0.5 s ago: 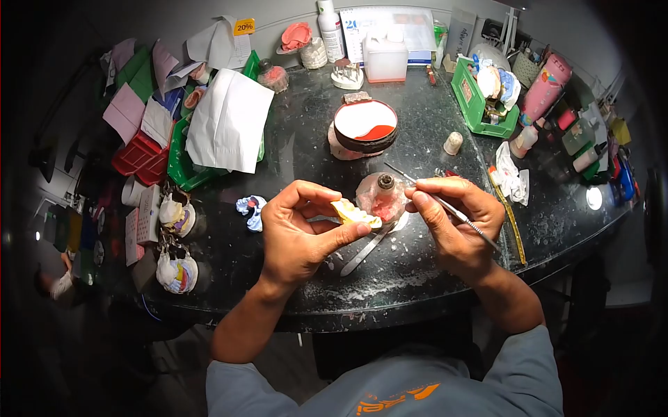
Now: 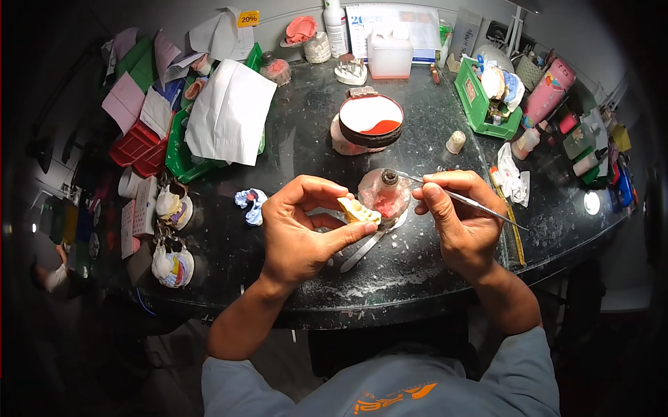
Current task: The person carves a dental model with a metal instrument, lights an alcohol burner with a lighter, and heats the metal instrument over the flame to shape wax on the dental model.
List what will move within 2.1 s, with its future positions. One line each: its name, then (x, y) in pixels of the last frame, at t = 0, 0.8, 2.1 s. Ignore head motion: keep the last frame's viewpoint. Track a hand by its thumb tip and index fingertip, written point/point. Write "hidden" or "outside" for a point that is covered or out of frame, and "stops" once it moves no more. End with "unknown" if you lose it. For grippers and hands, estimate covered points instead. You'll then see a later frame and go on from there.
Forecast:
thin metal wax carving instrument: (460, 199) (466, 196) (482, 112)
right hand: (428, 192)/(428, 183) (440, 190)/(439, 191) (456, 100)/(456, 116)

